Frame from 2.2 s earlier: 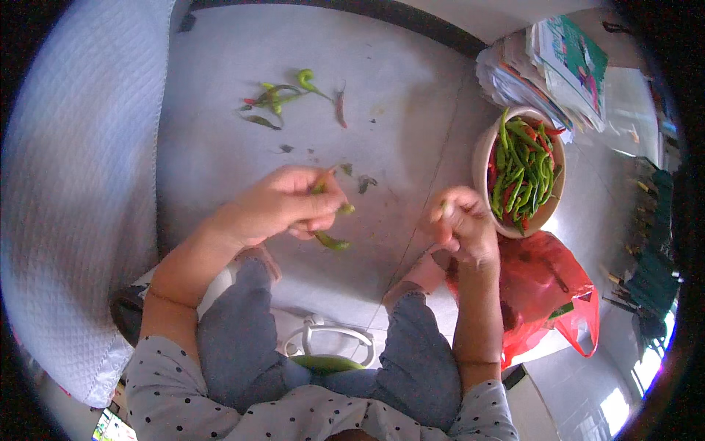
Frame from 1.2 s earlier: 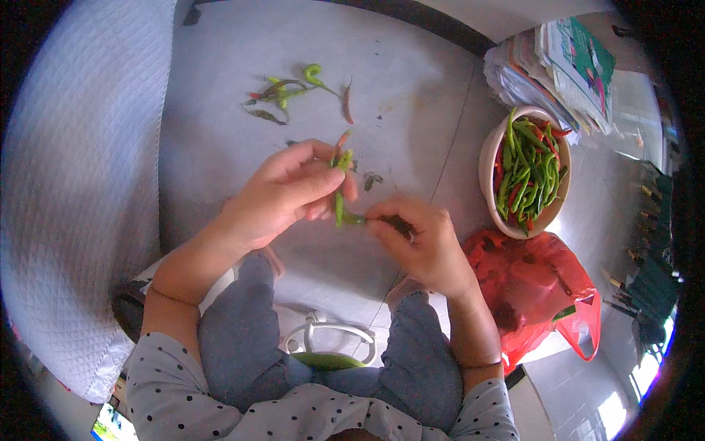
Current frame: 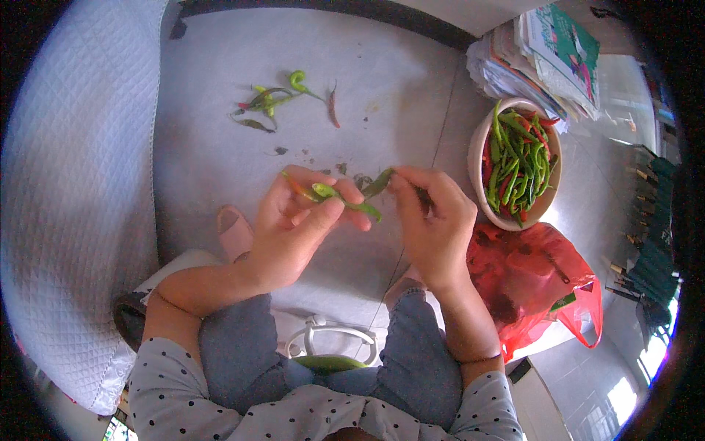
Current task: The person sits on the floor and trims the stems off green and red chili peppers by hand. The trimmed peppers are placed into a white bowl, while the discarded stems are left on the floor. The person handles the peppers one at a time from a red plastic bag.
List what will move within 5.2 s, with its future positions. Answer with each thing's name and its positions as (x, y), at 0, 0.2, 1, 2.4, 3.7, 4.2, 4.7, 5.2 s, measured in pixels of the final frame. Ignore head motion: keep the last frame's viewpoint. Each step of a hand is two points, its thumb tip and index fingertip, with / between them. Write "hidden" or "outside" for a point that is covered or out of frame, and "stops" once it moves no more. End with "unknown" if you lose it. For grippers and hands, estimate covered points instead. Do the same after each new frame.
bunch of slim chili peppers: (339, 196) (355, 204) hidden hidden hidden hidden hidden hidden
clump of pepper stems and leaves: (355, 178) (355, 178) (355, 178) (355, 178) (320, 162) (500, 289) hidden hidden
left hand: (332, 206)/(330, 181) (344, 210)/(345, 186) (362, 180)/(364, 178) (279, 157)/(277, 141) (250, 162)/(252, 152) (250, 155)/(250, 151) (257, 152)/(255, 142) (273, 115)/(270, 108)
right hand: (402, 185)/(402, 178) (443, 186)/(441, 179) (543, 322)/(551, 310) (445, 320)/(437, 315) (321, 186)/(319, 169) (491, 304)/(502, 272) (555, 325)/(572, 309) (527, 320)/(522, 311)

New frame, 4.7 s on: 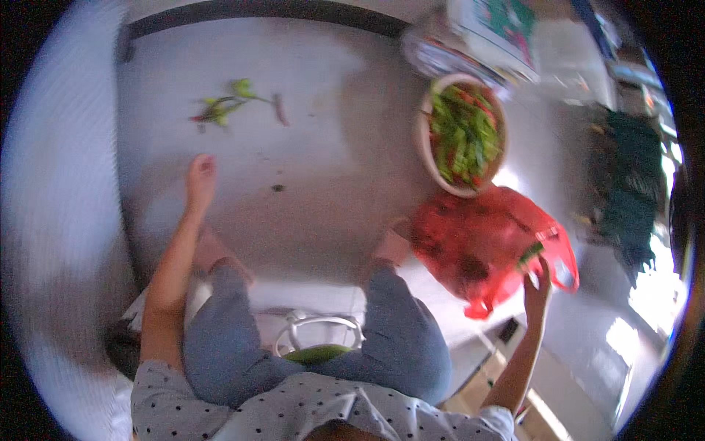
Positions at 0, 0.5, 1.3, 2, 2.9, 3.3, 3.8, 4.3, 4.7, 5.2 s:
bunch of green and red chili peppers: (217, 110) (219, 115) (212, 119) (206, 122) (271, 154) (274, 159) (274, 158) (269, 159) (267, 165) (229, 92)
left hand: (211, 167)/(208, 158) (221, 128)/(218, 123) (211, 151)/(210, 141) (200, 122)/(198, 135) (274, 153)/(276, 162) (275, 146)/(289, 157) (275, 145)/(291, 155) (282, 152)/(285, 164) (275, 152)/(278, 169) (243, 94)/(229, 99)
right hand: (529, 273)/(542, 255) (493, 268)/(486, 261) (454, 273)/(445, 270) (421, 281)/(411, 276) (309, 182)/(305, 179) (315, 184)/(307, 189) (302, 189)/(297, 195) (305, 170)/(303, 159) (311, 163)/(303, 160) (322, 175)/(316, 178)

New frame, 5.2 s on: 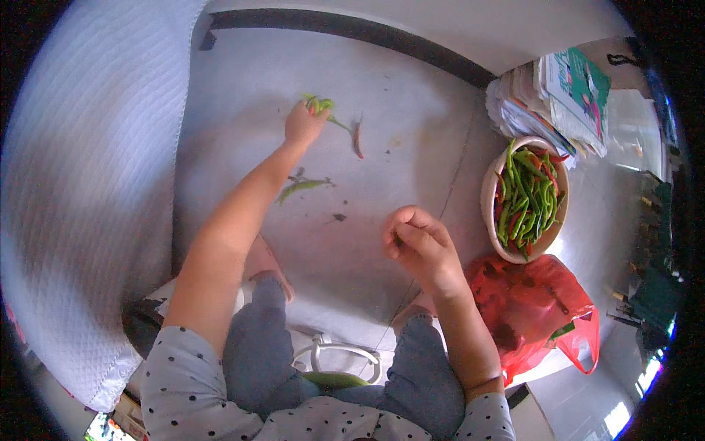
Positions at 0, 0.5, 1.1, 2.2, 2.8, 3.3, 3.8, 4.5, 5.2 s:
red plastic bag: (534, 312) (534, 312) (534, 312) (534, 312) (534, 312) (534, 312) (534, 312) (534, 318) (539, 332)
bunch of green and red chili peppers: (312, 105) (351, 128) (346, 124) (243, 135) (253, 132) (409, 377) outside outside (431, 405)
curled green chili pepper: (325, 106) (357, 133) (357, 127) (234, 127) (245, 124) (438, 399) outside outside (446, 416)
thin red chili pepper: (358, 140) (358, 140) (373, 144) hidden hidden hidden hidden hidden hidden
long pale green chili pepper: (300, 187) (300, 187) (300, 187) (291, 192) (301, 205) outside (554, 429) hidden hidden
left hand: (326, 111)/(311, 112) (355, 137)/(343, 136) (351, 130)/(342, 136) (245, 128)/(254, 130) (252, 125)/(262, 130) (437, 377)/(440, 364) outside outside/(442, 436) (442, 405)/(449, 395)
right hand: (400, 226)/(392, 226) (396, 229)/(387, 232) (404, 205)/(399, 209) (313, 193)/(317, 183) (308, 210)/(309, 207) outside (550, 406)/(551, 397) (558, 314)/(561, 304) (571, 332)/(577, 324)

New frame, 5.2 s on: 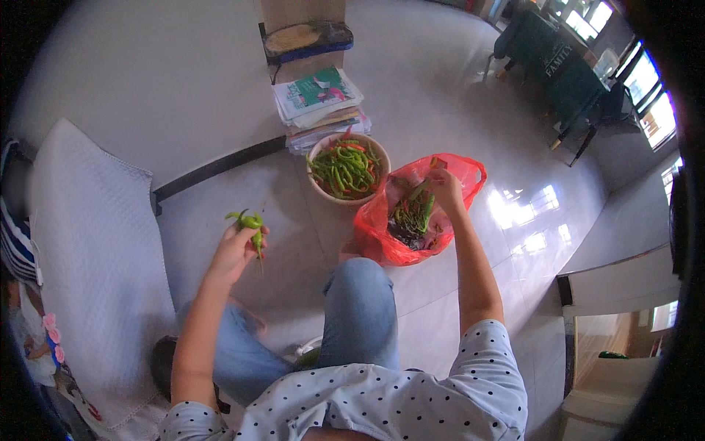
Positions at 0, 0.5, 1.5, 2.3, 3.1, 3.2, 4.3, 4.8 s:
bunch of green and red chili peppers: (250, 228) (261, 233) (205, 217) stops
curled green chili pepper: (251, 223) (263, 227) (205, 219) (211, 218) (192, 218) (192, 217) (204, 216) (204, 215)
left hand: (256, 227)/(260, 224) (265, 232)/(270, 227) (207, 219)/(213, 209) (214, 218)/(210, 205) (197, 211)/(205, 207) (198, 212)/(204, 208) (211, 214)/(211, 211) (212, 210)/(216, 217)
right hand: (432, 182)/(431, 174) (431, 174)/(429, 169) (233, 227)/(237, 234) (229, 234)/(231, 230) (236, 206)/(231, 213) (232, 214)/(228, 219) (229, 218)/(227, 222) (229, 219)/(231, 214)

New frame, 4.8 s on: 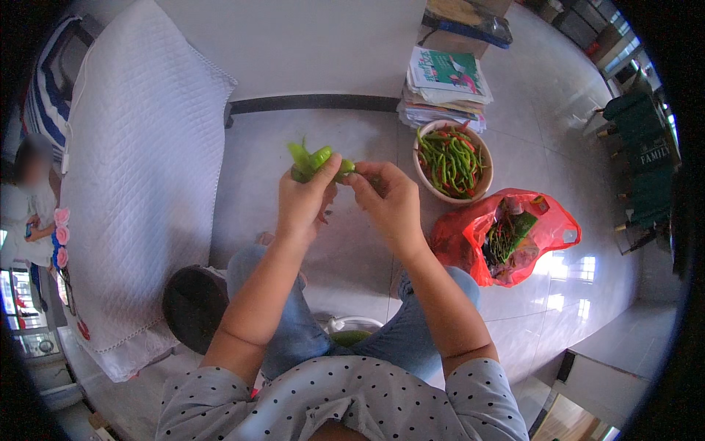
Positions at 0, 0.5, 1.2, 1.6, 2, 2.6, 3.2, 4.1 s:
bunch of green and red chili peppers: (317, 165) (322, 166) (325, 177) (333, 176) (330, 173) (440, 162) hidden hidden
left hand: (335, 158)/(332, 167) (336, 155)/(335, 167) (327, 157)/(341, 169) (323, 160)/(332, 162) (334, 165)/(343, 169) (452, 160)/(445, 150) (285, 184)/(285, 179) (282, 209)/(284, 215)
right hand: (354, 178)/(354, 172) (360, 175)/(360, 170) (433, 153)/(432, 146) (506, 190)/(514, 187) (392, 188)/(386, 181) (434, 274)/(424, 259) (400, 296)/(393, 274) (344, 220)/(342, 214)

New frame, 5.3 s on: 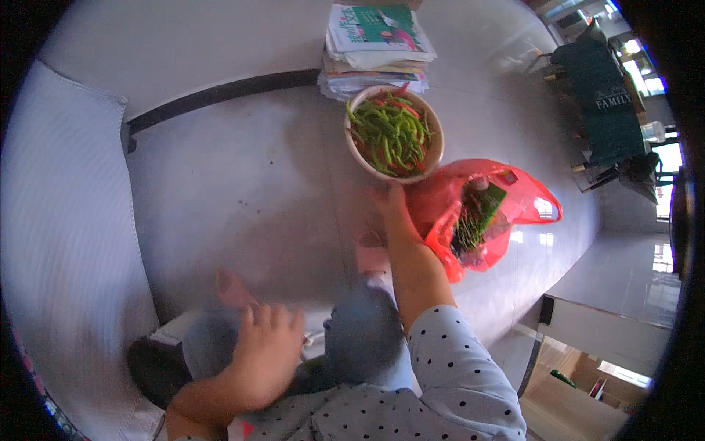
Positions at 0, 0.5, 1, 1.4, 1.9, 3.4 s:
white bowl of chili peppers: (394, 133) (364, 145) (451, 120) hidden hidden hidden
left hand: (295, 343)/(291, 317) (296, 304)/(288, 283) outside/(150, 440) outside outside (653, 305)/(640, 294)
right hand: (370, 182)/(366, 179) (372, 200)/(369, 198) (488, 283)/(461, 249) unknown

